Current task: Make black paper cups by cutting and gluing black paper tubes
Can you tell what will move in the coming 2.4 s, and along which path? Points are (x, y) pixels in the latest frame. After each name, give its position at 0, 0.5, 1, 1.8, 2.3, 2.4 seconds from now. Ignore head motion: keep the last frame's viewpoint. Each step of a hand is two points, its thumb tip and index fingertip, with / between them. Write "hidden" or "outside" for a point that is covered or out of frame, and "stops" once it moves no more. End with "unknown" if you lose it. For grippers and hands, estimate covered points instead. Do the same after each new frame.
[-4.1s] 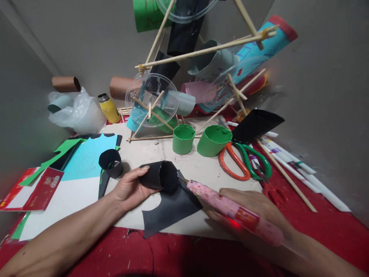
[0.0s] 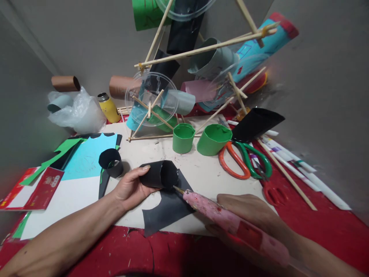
pink hot glue gun: hidden (237, 231) (236, 230) (238, 208) (242, 202) (243, 200)
left hand: (150, 168)/(157, 166) (150, 169)/(157, 166) (150, 169)/(157, 166) (153, 172)/(153, 164) (161, 178)/(162, 174) (162, 178)/(162, 174)

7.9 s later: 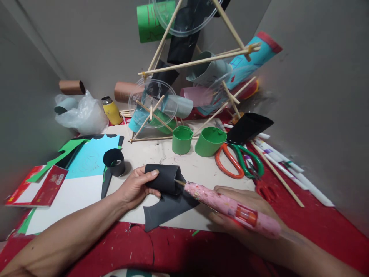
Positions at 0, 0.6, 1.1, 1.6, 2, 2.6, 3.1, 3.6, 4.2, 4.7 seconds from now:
black paper tube: (163, 178) (163, 178) (162, 178) (162, 177) (161, 176) (161, 175) (160, 175) (160, 174) stops
pink hot glue gun: (232, 209) (231, 210) (231, 212) (230, 214) (229, 216) (228, 217) (227, 217) (227, 217) (226, 216) (228, 211)
left hand: (161, 172)/(163, 175) (161, 172)/(163, 175) (160, 172)/(163, 173) (160, 171)/(161, 173) (159, 171)/(160, 171) (158, 170)/(159, 170) (157, 169)/(158, 169) (156, 167)/(157, 168) (155, 166)/(154, 166) (152, 166)/(154, 164)
right hand: (204, 209)/(197, 203) (205, 210)/(210, 218) (206, 212)/(221, 224) (205, 211)/(223, 224) (205, 216)/(223, 227) (204, 215)/(221, 226) (204, 217)/(221, 227) (203, 215)/(222, 227) (204, 215)/(220, 224) (205, 209)/(216, 216)

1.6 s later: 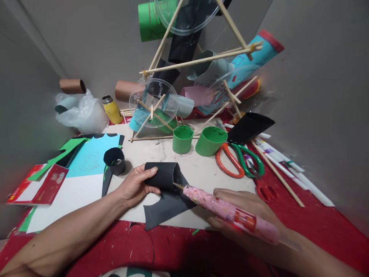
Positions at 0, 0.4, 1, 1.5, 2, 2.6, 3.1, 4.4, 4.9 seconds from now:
black paper tube: (162, 176) (161, 175) (161, 174) (161, 174) (161, 173) (160, 172) (159, 171) (159, 171) (142, 172)
pink hot glue gun: (231, 213) (230, 215) (229, 215) (228, 216) (228, 216) (227, 215) (229, 210) (230, 206) (234, 202)
left hand: (160, 170)/(161, 172) (159, 170)/(161, 171) (159, 169)/(159, 169) (158, 168)/(158, 168) (156, 167)/(157, 167) (155, 165)/(154, 165) (153, 165)/(154, 163) (150, 164)/(153, 162) (138, 165)/(140, 167)
right hand: (205, 210)/(223, 223) (205, 215)/(223, 226) (204, 214)/(221, 225) (204, 216)/(221, 226) (203, 214)/(222, 226) (204, 214)/(221, 224) (205, 208)/(216, 215) (207, 206)/(218, 212) (231, 205)/(235, 194)

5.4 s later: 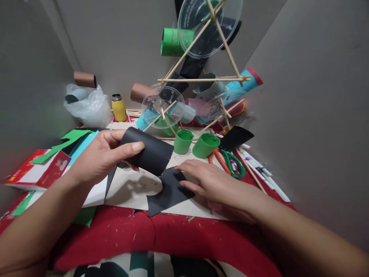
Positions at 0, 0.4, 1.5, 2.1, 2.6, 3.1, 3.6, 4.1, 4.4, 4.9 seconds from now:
black paper tube: (148, 152) (151, 154) (184, 159) (174, 173) (173, 177) (171, 178) (169, 178) stops
black paper scrap sheet: (170, 192) (164, 189) (164, 171) (164, 171) (136, 171) (144, 180) stops
left hand: (146, 147)/(146, 150) (152, 151)/(151, 154) (168, 196)/(180, 190) unknown
right hand: (182, 181)/(177, 175) (174, 169)/(175, 172) (195, 167)/(192, 173) (181, 178)/(179, 182) (181, 184)/(178, 184) (177, 188)/(177, 188) (173, 186)/(173, 190) (170, 186)/(167, 189) stops

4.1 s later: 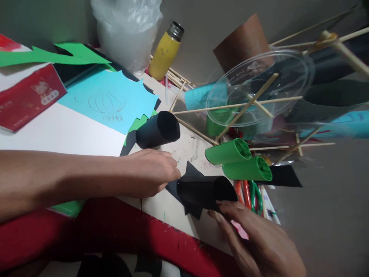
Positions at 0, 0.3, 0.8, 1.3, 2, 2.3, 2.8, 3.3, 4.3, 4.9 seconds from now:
black paper tube: (206, 192) (206, 192) (205, 192) (206, 193) (198, 193) (210, 187) (210, 187) (210, 187) (218, 269) (214, 213)
black paper scrap sheet: (186, 189) (186, 189) (186, 189) (186, 189) (184, 190) (197, 191) (215, 196) (210, 193) (263, 243) (231, 202)
left hand: (163, 181)/(163, 184) (164, 181)/(163, 184) (164, 182)/(163, 185) (164, 181)/(162, 185) (165, 182)/(164, 183) (168, 182)/(170, 177) (174, 179)/(174, 171) (174, 178)/(174, 172) (241, 203)/(218, 189) (236, 179)/(213, 170)
right hand: (221, 214)/(213, 215) (219, 213)/(212, 213) (215, 212)/(210, 213) (260, 221)/(248, 173) (204, 204)/(191, 174) (311, 235)/(319, 190) (305, 240)/(268, 204) (302, 244)/(262, 206) (294, 246)/(248, 232) (274, 232)/(246, 199)

